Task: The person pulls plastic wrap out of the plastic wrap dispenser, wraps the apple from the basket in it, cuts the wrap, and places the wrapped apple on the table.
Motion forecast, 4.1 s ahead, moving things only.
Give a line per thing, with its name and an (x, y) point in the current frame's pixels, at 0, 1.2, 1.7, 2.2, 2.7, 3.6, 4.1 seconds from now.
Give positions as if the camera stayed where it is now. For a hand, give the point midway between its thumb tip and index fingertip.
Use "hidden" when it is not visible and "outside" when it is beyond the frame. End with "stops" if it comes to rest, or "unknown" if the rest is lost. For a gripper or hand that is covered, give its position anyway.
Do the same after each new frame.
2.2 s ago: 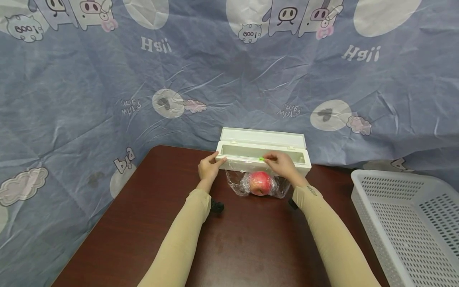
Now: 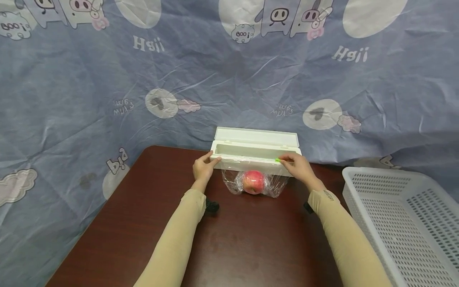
green slide cutter: (278, 160) (289, 161) (294, 161) (296, 161) stops
left hand: (222, 154) (221, 154) (221, 154) (221, 154) (221, 154) (219, 151) (232, 160)
right hand: (285, 160) (298, 161) (302, 162) (305, 162) (308, 162) (309, 160) (301, 161)

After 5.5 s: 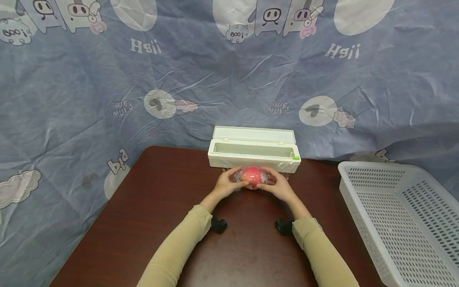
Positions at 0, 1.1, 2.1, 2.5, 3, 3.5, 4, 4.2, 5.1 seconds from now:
red apple: (251, 177) (250, 187) (250, 193) (249, 193) (250, 196) (250, 194) (251, 193) (251, 192) (254, 189)
clear plastic wrap sheet: (261, 176) (256, 179) (253, 182) (254, 183) (254, 185) (254, 187) (255, 189) stops
left hand: (250, 174) (250, 184) (248, 192) (247, 193) (246, 193) (247, 194) (247, 192) (246, 191) (248, 186)
right hand: (265, 177) (263, 187) (263, 194) stops

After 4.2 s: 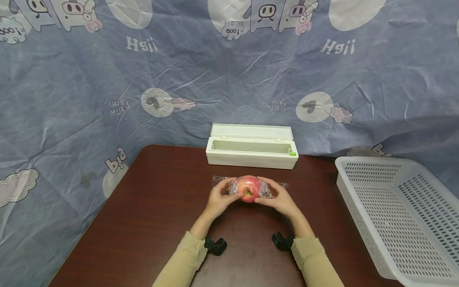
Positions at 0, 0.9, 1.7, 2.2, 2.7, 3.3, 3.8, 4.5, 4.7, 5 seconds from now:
red apple: (249, 189) (252, 186) (255, 185) (257, 185) (258, 184) (260, 185) (261, 186) (261, 186) (258, 187) (257, 188)
left hand: (244, 187) (245, 183) (249, 185) (249, 184) (248, 183) (244, 181) (241, 180) (239, 175) (241, 176) (249, 179)
right hand: (262, 189) (263, 187) (266, 186) (267, 187) (268, 186) (270, 187) (272, 189) (270, 189) (268, 190) (267, 190)

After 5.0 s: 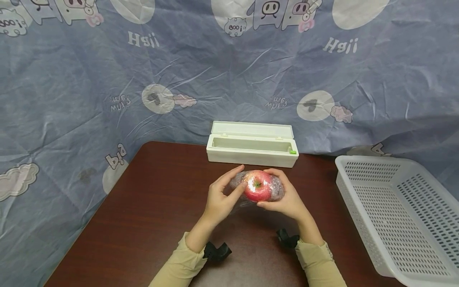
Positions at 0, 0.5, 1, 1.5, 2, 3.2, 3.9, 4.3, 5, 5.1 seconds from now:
red apple: (257, 186) (258, 187) (254, 188) (253, 191) (250, 192) stops
clear plastic wrap sheet: (258, 188) (258, 194) (256, 196) (255, 197) (254, 197) (257, 197) (260, 197) stops
left hand: (250, 176) (253, 176) (251, 176) (256, 184) (257, 192) stops
right hand: (267, 188) (267, 189) (264, 190) (264, 192) (262, 194) (272, 190) (277, 191) (284, 189) (286, 181) (285, 179)

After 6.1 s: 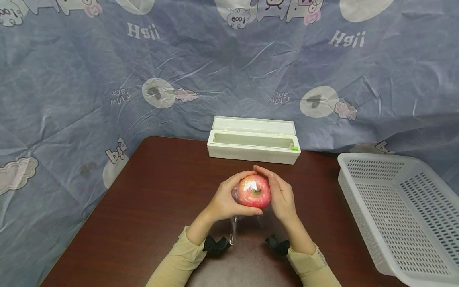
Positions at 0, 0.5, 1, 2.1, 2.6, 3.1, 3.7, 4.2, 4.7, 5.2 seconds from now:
red apple: (254, 192) (253, 191) (254, 190) (252, 182) (254, 184) (254, 186) (249, 178) (250, 180) (257, 185) (261, 190)
clear plastic wrap sheet: (255, 198) (253, 198) (253, 197) (255, 198) (259, 197) (263, 198) (261, 197) (262, 198) (266, 204) (270, 208)
left hand: (263, 192) (262, 191) (262, 189) (258, 181) (259, 181) (260, 188) (254, 178) (257, 179) (263, 184) (266, 188)
right hand: (268, 172) (268, 172) (269, 171) (265, 186) (266, 186) (268, 186) (275, 177) (266, 178) (269, 175) (272, 177)

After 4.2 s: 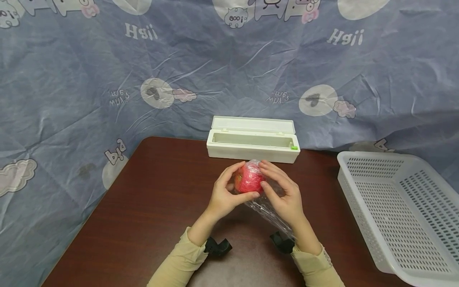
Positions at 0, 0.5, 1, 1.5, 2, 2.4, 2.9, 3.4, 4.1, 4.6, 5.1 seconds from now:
red apple: (250, 179) (256, 185) (260, 190) (263, 191) (265, 192) (268, 192) (266, 189) (264, 188) stops
clear plastic wrap sheet: (261, 198) (266, 203) (270, 207) (271, 210) (271, 211) (274, 211) (275, 210) (280, 208) (281, 203) stops
left hand: (256, 179) (263, 183) (265, 187) (268, 187) (268, 188) (269, 193) (265, 189) (264, 185) stops
right hand: (266, 178) (268, 175) (271, 176) (273, 177) (275, 175) (282, 173) (280, 168) (276, 170) stops

